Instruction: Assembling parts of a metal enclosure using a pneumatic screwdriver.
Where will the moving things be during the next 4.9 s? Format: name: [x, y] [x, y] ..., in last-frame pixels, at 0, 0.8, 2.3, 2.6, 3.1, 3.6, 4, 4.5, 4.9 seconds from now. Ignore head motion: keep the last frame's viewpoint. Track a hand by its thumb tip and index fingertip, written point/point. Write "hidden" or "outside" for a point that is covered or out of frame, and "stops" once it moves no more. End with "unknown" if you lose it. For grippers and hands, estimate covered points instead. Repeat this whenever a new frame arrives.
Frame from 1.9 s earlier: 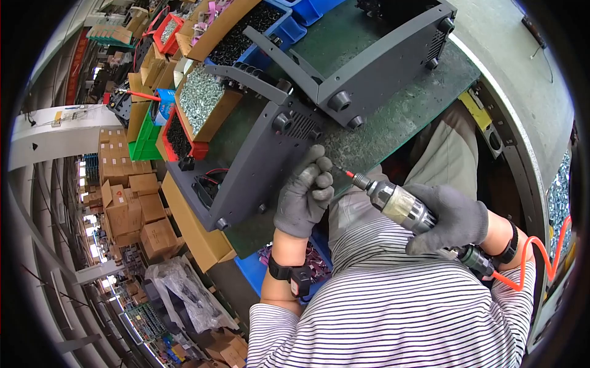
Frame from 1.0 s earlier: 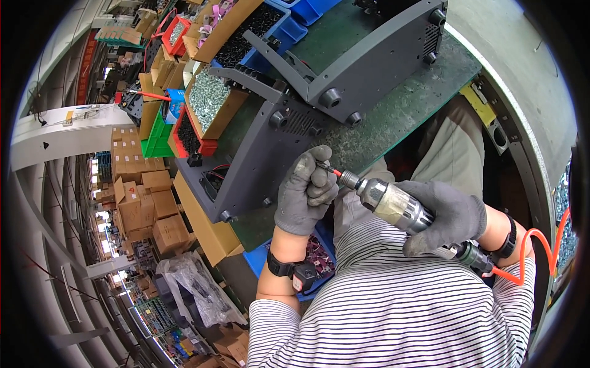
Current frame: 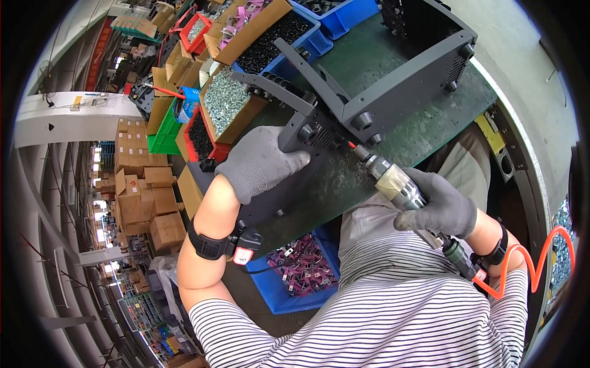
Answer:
pneumatic screwdriver with orange hose: [398, 187] [392, 184] [403, 221] [404, 221] [413, 222] [421, 208] [415, 204] [407, 197] [405, 198]
dark metal enclosure with red switch: [277, 184] [278, 181] [278, 170] [278, 170] [278, 170] [289, 180] [290, 192] stops
small black screw: [337, 134] [332, 123] hidden hidden hidden hidden hidden hidden hidden
small black screw: hidden hidden [340, 176] [340, 175] [348, 178] [367, 157] [361, 154] [353, 146] [351, 146]
left hand: [307, 159]/[298, 149] [302, 160]/[301, 149] [326, 169]/[344, 170] [326, 167]/[345, 167] [354, 190]/[363, 186] [300, 168]/[286, 157] [309, 172]/[300, 148] [313, 186]/[312, 170] [305, 190]/[310, 171]
right hand: [398, 227]/[387, 183] [390, 217]/[383, 181] [407, 267]/[392, 215] [408, 266]/[394, 216] [425, 268]/[405, 221] [423, 245]/[414, 202] [414, 239]/[407, 204] [405, 228]/[397, 197] [401, 227]/[398, 192]

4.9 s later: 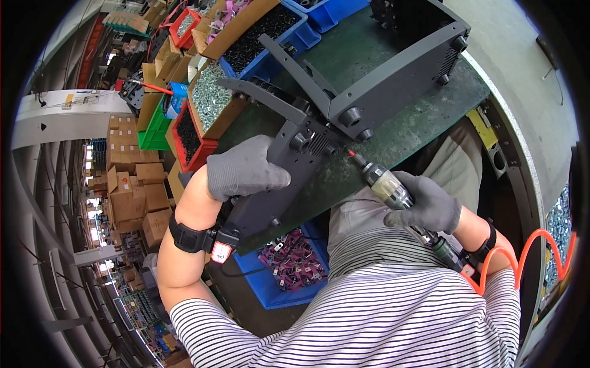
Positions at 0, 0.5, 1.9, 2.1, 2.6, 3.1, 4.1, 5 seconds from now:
pneumatic screwdriver with orange hose: [391, 191] [403, 206] [514, 200] [512, 160] stops
dark metal enclosure with red switch: [273, 184] [274, 175] [272, 176] [267, 178] [262, 168] [267, 78] hidden hidden
dark metal enclosure with red switch: [392, 74] [392, 74] [392, 74] [392, 74] [426, 72] [526, 47] hidden hidden
left hand: [288, 184]/[294, 165] [167, 127]/[186, 129] [189, 140]/[203, 124] [166, 154]/[180, 135] [158, 147]/[178, 126] [163, 108]/[197, 88] unknown
right hand: [388, 221]/[385, 186] [412, 244]/[405, 206] [495, 171]/[510, 173] [471, 93]/[464, 50] [476, 91]/[477, 63] [544, 94]/[546, 72] [564, 166]/[565, 151] unknown

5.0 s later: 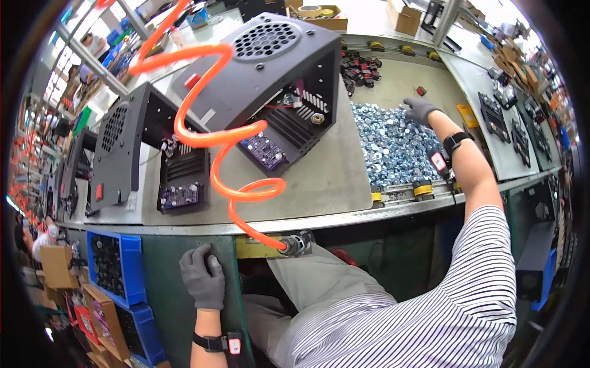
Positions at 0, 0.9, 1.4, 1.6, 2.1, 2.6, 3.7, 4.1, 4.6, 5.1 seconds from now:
red and black rocker switch: hidden hidden hidden hidden [368, 90] [321, 174] stops
light grey conveyor pallet board: [489, 115] [489, 115] [489, 115] [489, 115] [489, 115] [489, 115] [489, 113] [473, 109] [438, 122] [413, 121]
black vented panel with circuit board: [521, 143] [521, 143] [521, 143] [521, 143] [521, 143] [521, 143] [521, 143] [521, 143] [521, 143] [453, 131]
right hand: [405, 113]/[402, 102] [403, 89]/[399, 85] [354, 75]/[378, 77] [353, 78]/[378, 74] [366, 90]/[367, 95] [356, 172]/[359, 142] [485, 161]/[487, 160] [460, 163]/[461, 160] [402, 166]/[416, 170] [415, 106]/[433, 126]

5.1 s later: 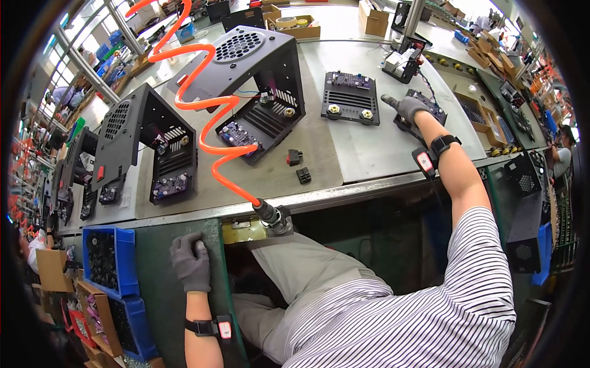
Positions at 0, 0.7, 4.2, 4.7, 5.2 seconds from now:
black vented panel with circuit board: [350, 98] [357, 136] hidden hidden [354, 122]
black vented panel with circuit board: [422, 116] [401, 117] hidden hidden [395, 115]
pink-sleeved metal connector strip: hidden hidden [102, 312] [94, 330] [183, 303]
left hand: [199, 245]/[198, 239] [198, 245]/[197, 240] [108, 319]/[105, 322] [98, 332]/[90, 329] [178, 335]/[176, 321]
right hand: [383, 97]/[404, 115] [392, 135]/[398, 137] unknown

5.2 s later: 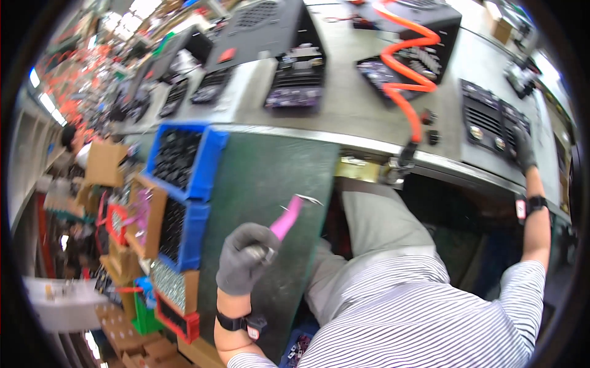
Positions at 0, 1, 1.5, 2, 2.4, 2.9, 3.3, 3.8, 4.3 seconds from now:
black vented panel with circuit board: [513, 129] [527, 141] stops
pink-sleeved metal connector strip: [288, 217] hidden hidden hidden [498, 123] [510, 127] [514, 129] stops
pink-sleeved metal connector strip: hidden hidden hidden hidden [488, 154] [482, 191] [486, 190] [491, 189] [490, 187]
left hand: [259, 252]/[264, 235] [512, 136]/[512, 132] [515, 131]/[513, 128] [513, 131]/[511, 124] [493, 161]/[496, 145] [470, 189]/[481, 174] [485, 186]/[490, 175] [491, 182]/[494, 172] [495, 190]/[497, 181]
right hand: [518, 137]/[519, 128] [528, 167]/[525, 157] [510, 154]/[506, 144] [503, 145]/[509, 144] [509, 143]/[509, 139] [506, 149]/[508, 149] [506, 200]/[502, 189] [495, 204]/[496, 191] [486, 215]/[485, 203]

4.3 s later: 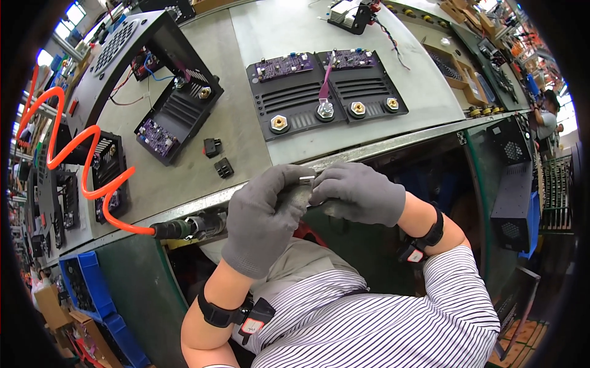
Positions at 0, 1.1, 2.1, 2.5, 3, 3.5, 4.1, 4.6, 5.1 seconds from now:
pink-sleeved metal connector strip: [308, 183] [396, 76] [402, 75] [405, 72] [411, 73] [405, 77] [398, 81] stops
dark metal enclosure shell: [512, 189] [512, 189] [512, 189] [512, 189] [512, 189] [512, 185] [513, 182] [507, 187] [488, 150]
left hand: [306, 191]/[307, 176] [188, 279]/[186, 269] [141, 279]/[136, 269] stops
right hand: [331, 209]/[318, 200] [400, 106]/[397, 97] [403, 95]/[397, 91] [407, 95]/[411, 93] [397, 94]/[407, 97] [400, 100]/[411, 100] [522, 169]/[533, 178] [511, 155]/[506, 161] [500, 135]/[486, 119]

